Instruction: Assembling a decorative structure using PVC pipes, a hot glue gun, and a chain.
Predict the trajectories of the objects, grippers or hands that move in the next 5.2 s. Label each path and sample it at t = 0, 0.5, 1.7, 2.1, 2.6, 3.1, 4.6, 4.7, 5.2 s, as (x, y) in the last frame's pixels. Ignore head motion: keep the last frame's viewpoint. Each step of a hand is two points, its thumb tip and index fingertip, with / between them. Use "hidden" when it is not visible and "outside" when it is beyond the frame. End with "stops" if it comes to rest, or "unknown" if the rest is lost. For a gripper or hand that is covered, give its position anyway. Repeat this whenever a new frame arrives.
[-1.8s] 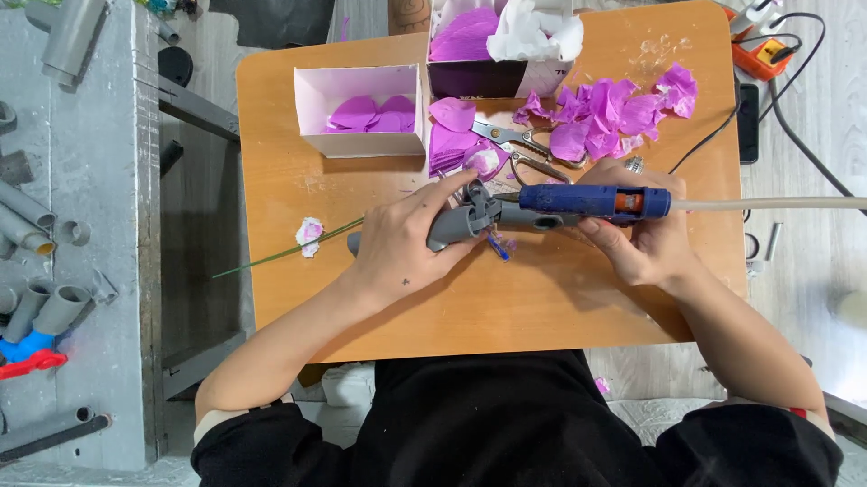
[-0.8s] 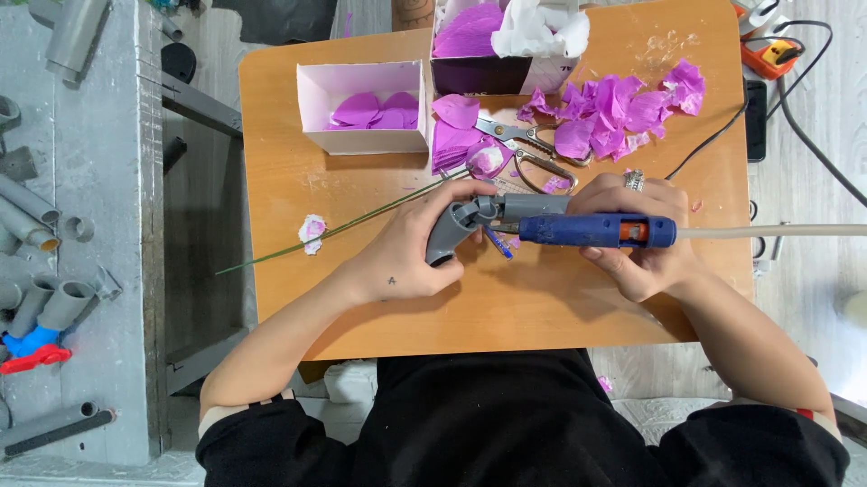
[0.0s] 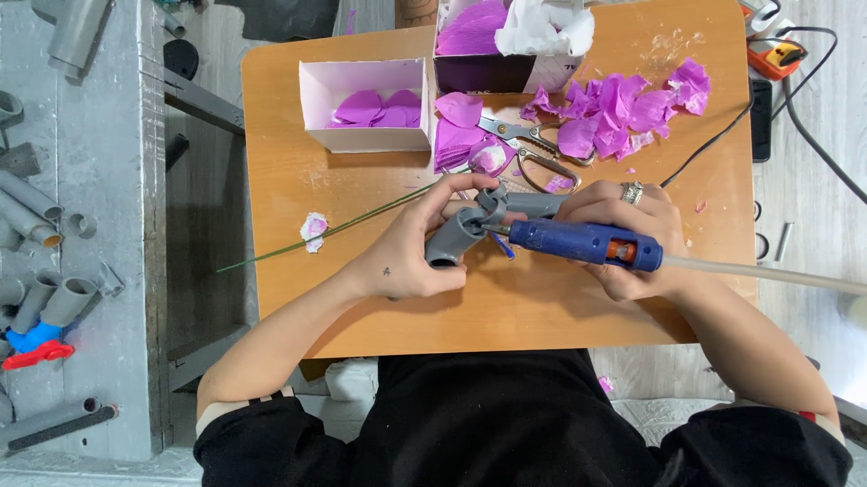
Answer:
blue hot glue gun: (583, 243) (572, 243) (569, 243) (586, 230) (582, 225) (576, 223) (541, 236) (544, 232) (543, 227)
grey PVC pipe assembly: (447, 241) (457, 245) (457, 245) (450, 238) (441, 228) (430, 210) (432, 205) (433, 202) (435, 189)
left hand: (459, 267)/(491, 186) (459, 274)/(496, 189) (462, 277)/(490, 193) (471, 257)/(463, 194) (463, 251)/(475, 208) (449, 227)/(468, 194) (451, 210)/(467, 195) (451, 206)/(465, 194) (454, 200)/(473, 190)
right hand: (573, 256)/(570, 235) (565, 258)/(565, 235) (564, 260)/(574, 242) (574, 244)/(577, 230) (573, 236)/(574, 222) (571, 230)/(573, 219) (567, 235)/(572, 220) (575, 225)/(573, 220) (581, 222)/(575, 222)

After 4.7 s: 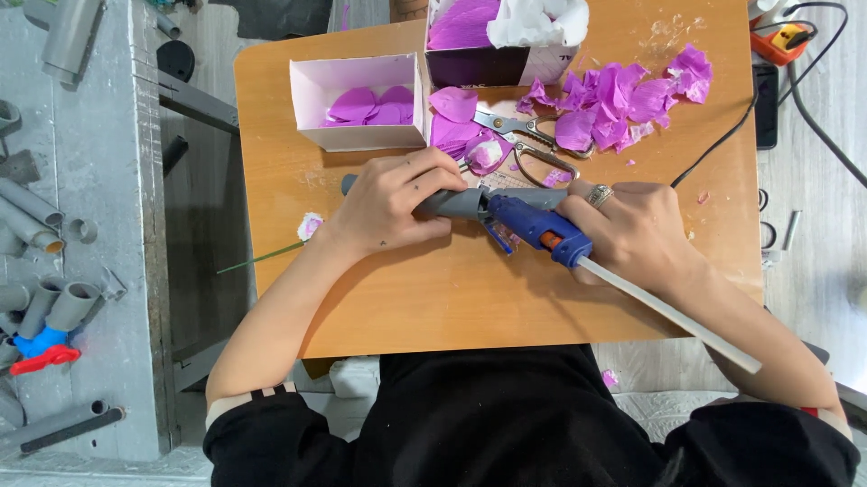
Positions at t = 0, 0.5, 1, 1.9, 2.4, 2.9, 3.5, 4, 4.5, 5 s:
blue hot glue gun: (539, 229) (538, 223) (566, 213) (549, 224) (548, 224) (552, 222) (551, 220) (556, 222) (554, 219) (555, 213)
grey PVC pipe assembly: (427, 200) (429, 188) (433, 183) (434, 182) (435, 179) (437, 176) (437, 176) (440, 173) stops
white box of purple petals: (356, 103) (356, 103) (356, 103) (358, 86) (357, 83) (357, 79) (357, 79) stops
left hand: (445, 204)/(458, 192) (448, 198)/(467, 188) (451, 193)/(463, 179) (458, 190)/(471, 185) (460, 194)/(475, 183) (464, 202)/(476, 180) (441, 172)/(473, 180) (455, 189)/(478, 191) stops
right hand: (570, 220)/(569, 216) (577, 218)/(571, 218) (565, 225)/(568, 212) (564, 231)/(578, 223) (559, 236)/(571, 223) (546, 239)/(549, 217) (553, 232)/(564, 226) (555, 242)/(563, 238) (553, 239)/(555, 233) (555, 233)/(552, 230)

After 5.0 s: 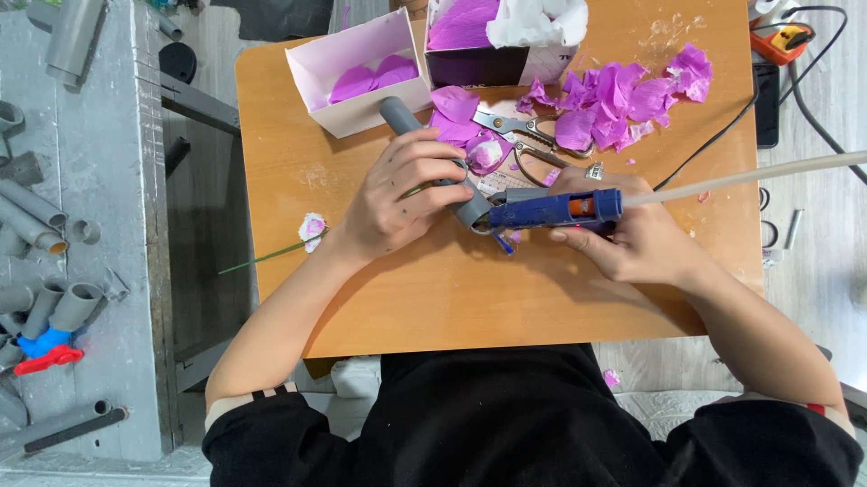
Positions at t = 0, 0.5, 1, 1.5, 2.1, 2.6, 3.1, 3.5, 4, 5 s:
blue hot glue gun: (555, 211) (555, 207) (560, 210) (570, 213) (566, 221) (564, 222) (564, 221) (564, 223) (563, 219) (543, 226)
grey PVC pipe assembly: (438, 168) (436, 168) (436, 170) (432, 175) (424, 172) (422, 171) (420, 171) (421, 175) stops
left hand: (455, 188)/(474, 191) (451, 186)/(476, 189) (453, 180)/(478, 187) (456, 182)/(475, 173) (455, 179)/(470, 161) (445, 169)/(472, 164) (446, 168)/(471, 160) (456, 173)/(472, 158) (460, 178)/(470, 152) (452, 170)/(470, 145)
right hand: (555, 232)/(553, 229) (557, 235)/(567, 234) (562, 236)/(573, 238) (558, 230)/(563, 217) (564, 224)/(562, 211) (571, 217)/(571, 217) (573, 219)/(567, 213) (586, 221)/(579, 218) (582, 216)/(571, 213) (567, 205)/(569, 206)

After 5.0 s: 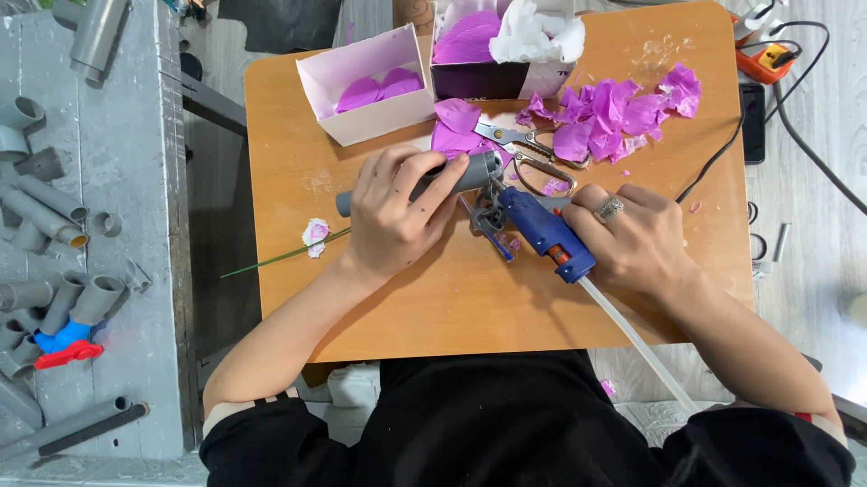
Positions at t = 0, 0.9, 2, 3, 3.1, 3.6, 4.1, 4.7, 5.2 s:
blue hot glue gun: (546, 233) (552, 229) (555, 228) (551, 233) (551, 234) (548, 237) (544, 238) (566, 225) (561, 227)
grey PVC pipe assembly: (425, 184) (426, 184) (436, 188) (439, 194) (439, 194) (437, 197) (433, 200) (440, 178) (438, 174)
left hand: (458, 177)/(476, 154) (466, 182)/(468, 150) (470, 193)/(466, 151) (470, 203)/(478, 155) (470, 203)/(478, 155) (473, 209)/(479, 161) (470, 202)/(465, 175) (457, 204)/(473, 168) (452, 201)/(472, 155)

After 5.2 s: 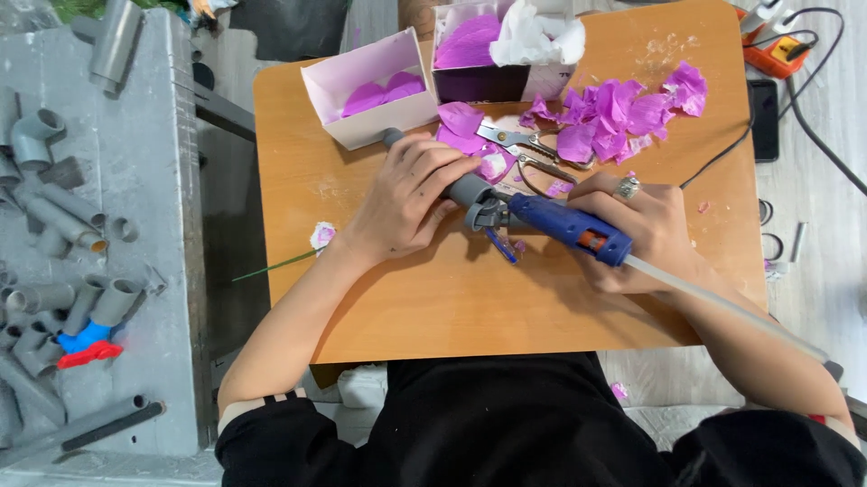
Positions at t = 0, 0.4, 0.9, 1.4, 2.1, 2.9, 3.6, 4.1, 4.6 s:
blue hot glue gun: (569, 227) (592, 204) (592, 206) (595, 204) (619, 195) (584, 210) (577, 212) (579, 210) (583, 202)
grey PVC pipe assembly: (446, 176) (433, 177) (430, 180) (431, 181) (422, 180) (406, 175) (407, 177) (411, 181) (411, 184)
left hand: (460, 202)/(480, 156) (458, 197)/(460, 158) (459, 196)/(463, 164) (460, 194)/(463, 164) (444, 185)/(433, 156) (436, 180)/(453, 159) (438, 177)/(452, 159) (436, 178)/(453, 160) (447, 177)/(449, 164)
right hand: (576, 227)/(566, 219) (584, 237)/(567, 202) (582, 236)/(573, 212) (584, 237)/(574, 207) (594, 215)/(593, 189) (567, 239)/(560, 209) (566, 244)/(555, 214) (566, 239)/(562, 214) (569, 225)/(567, 207)

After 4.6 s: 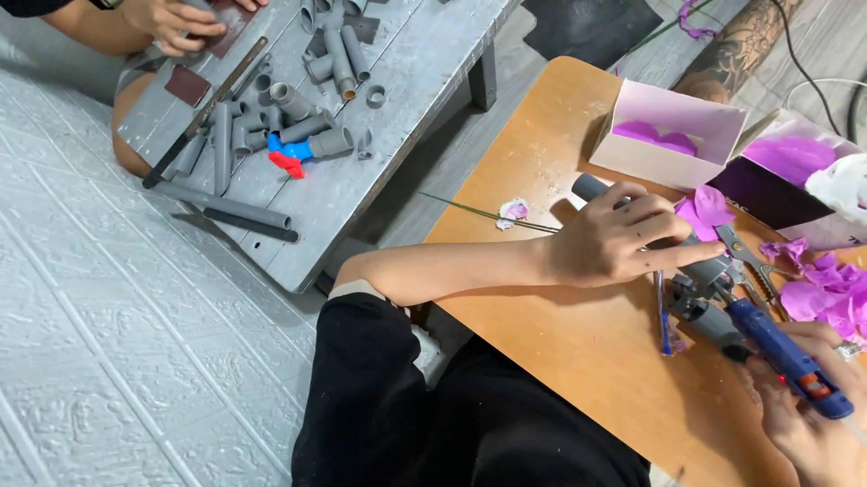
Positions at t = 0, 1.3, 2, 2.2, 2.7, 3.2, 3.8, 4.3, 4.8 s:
blue hot glue gun: (787, 357) (838, 393) (828, 374) (828, 373) (821, 380) (815, 380) (828, 388) (809, 386) (797, 392)
grey PVC pipe assembly: (654, 231) (682, 242) (693, 253) (694, 256) (690, 249) (691, 248) (690, 242) (692, 241) (685, 249)
left hand: (687, 247)/(721, 242) (686, 271)/(742, 243) (675, 279)/(744, 259) (678, 282)/(741, 269) (684, 273)/(724, 282) (680, 271)/(730, 281) (694, 280)/(722, 287) (696, 282)/(727, 289) (697, 280)/(748, 270)
right hand: (754, 365)/(762, 349) (802, 393)/(810, 358) (785, 377)/(800, 370) (788, 380)/(795, 382) (786, 393)/(794, 389) (776, 393)/(793, 390) (795, 404)/(795, 392) (780, 410)/(783, 383) (776, 417)/(795, 371)

